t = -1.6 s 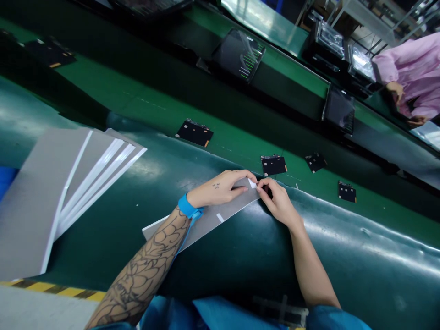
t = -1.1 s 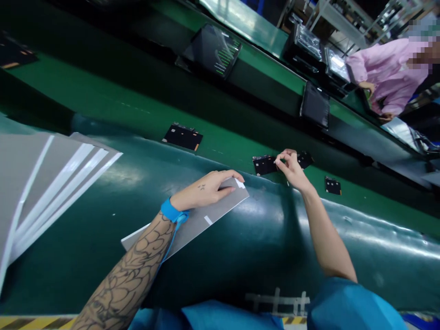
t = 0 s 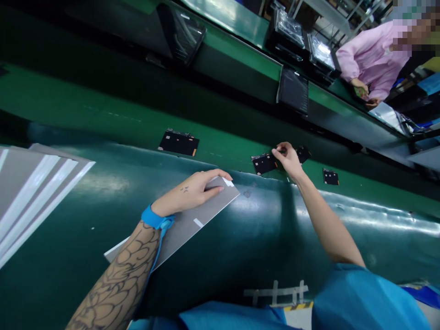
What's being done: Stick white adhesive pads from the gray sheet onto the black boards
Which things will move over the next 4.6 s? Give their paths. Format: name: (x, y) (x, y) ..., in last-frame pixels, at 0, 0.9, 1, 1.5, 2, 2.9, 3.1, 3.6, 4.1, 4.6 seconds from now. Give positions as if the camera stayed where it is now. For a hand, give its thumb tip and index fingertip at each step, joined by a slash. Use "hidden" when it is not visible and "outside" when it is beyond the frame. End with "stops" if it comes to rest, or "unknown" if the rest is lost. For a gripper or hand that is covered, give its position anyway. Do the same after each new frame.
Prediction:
right hand: (273, 151)/(277, 150) (233, 189)/(229, 187) (234, 189)/(229, 186) (235, 192)/(228, 189) (274, 166)/(274, 167) (291, 160)/(293, 159) (247, 181)/(244, 177) (235, 188)/(233, 187) stops

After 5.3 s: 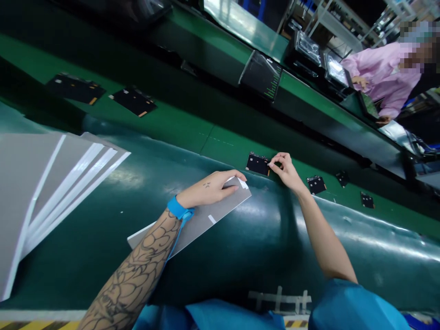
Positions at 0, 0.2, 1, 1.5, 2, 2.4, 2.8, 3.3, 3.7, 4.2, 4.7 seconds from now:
gray adhesive pad sheet: (197, 220) (197, 220) (198, 219) (232, 226) (228, 234) (220, 234) (219, 233) (217, 233) stops
left hand: (239, 187)/(246, 182) (238, 187)/(245, 182) (240, 184)/(246, 179) (248, 180)/(249, 171) (252, 190)/(256, 181) (252, 191)/(257, 188) (251, 191)/(256, 187) (250, 192)/(257, 188) (250, 193)/(255, 190) (251, 195)/(253, 193) (250, 196)/(252, 194)
right hand: (269, 164)/(270, 165) (270, 161)/(271, 162) (274, 163)/(278, 163) (255, 178)/(252, 176) (259, 192)/(255, 190) (258, 192)/(256, 192) (258, 193)/(253, 192) (256, 194)/(253, 194) (274, 182)/(274, 183) (295, 174)/(294, 176) (297, 176)/(295, 177)

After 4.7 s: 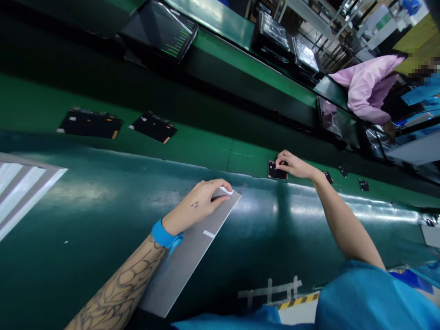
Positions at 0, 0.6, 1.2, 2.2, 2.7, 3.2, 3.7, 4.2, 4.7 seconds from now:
gray adhesive pad sheet: (192, 245) (186, 237) (135, 205) (130, 212) (129, 213) (129, 215) (128, 214) (126, 214) (111, 216)
left hand: (228, 195)/(231, 193) (222, 185)/(225, 181) (217, 178)/(206, 151) (208, 180)/(202, 161) (204, 179)/(197, 162) (202, 178)/(193, 160) (201, 177)/(193, 161) (201, 176)/(195, 162) (201, 179)/(198, 169)
right hand: (277, 167)/(276, 168) (232, 184)/(227, 179) (215, 166)/(213, 164) (212, 161)/(213, 160) (208, 130)/(211, 134) (220, 136)/(221, 139) (224, 139)/(225, 142) (218, 155)/(216, 150) (203, 174)/(201, 173)

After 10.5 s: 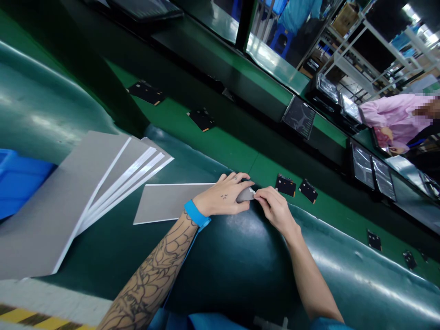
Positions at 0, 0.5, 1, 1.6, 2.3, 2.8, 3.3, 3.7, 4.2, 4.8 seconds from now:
gray adhesive pad sheet: (185, 198) (185, 198) (184, 198) (193, 199) (209, 203) (210, 201) (265, 219) (297, 245) (314, 232) (311, 232)
left hand: (247, 202)/(255, 186) (247, 203)/(255, 185) (248, 202)/(256, 184) (253, 200)/(255, 183) (240, 207)/(251, 190) (240, 200)/(241, 174) (285, 205)/(284, 177) (305, 201)/(298, 200) (311, 202)/(314, 203) (307, 203)/(313, 205)
right hand: (258, 199)/(253, 198) (258, 200)/(252, 197) (263, 196)/(260, 196) (323, 194)/(321, 196) (319, 196)/(317, 196) (339, 195)/(334, 195) (291, 202)/(291, 194) (301, 213)/(308, 202) (315, 204)/(316, 200) (316, 207)/(316, 204)

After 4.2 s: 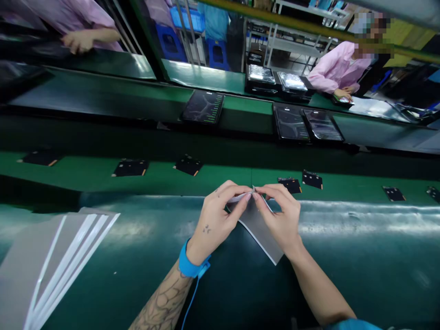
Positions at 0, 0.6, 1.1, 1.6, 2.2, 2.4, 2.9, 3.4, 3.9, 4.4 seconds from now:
gray adhesive pad sheet: (260, 225) (259, 225) (261, 226) (266, 236) (273, 241) (274, 242) (279, 246) (283, 252) stops
left hand: (249, 195)/(253, 194) (248, 197)/(255, 196) (250, 197)/(257, 193) (250, 198)/(260, 187) (263, 202)/(264, 201) (262, 201)/(265, 201) (265, 205)/(269, 208) (267, 209)/(265, 211) stops
right hand: (256, 195)/(253, 191) (259, 197)/(254, 195) (260, 194)/(258, 195) (262, 195)/(263, 196) (267, 202)/(263, 201) (268, 203)/(263, 202) (271, 206)/(268, 208) (326, 185)/(323, 186) (325, 185)/(323, 186) (330, 188)/(325, 184)

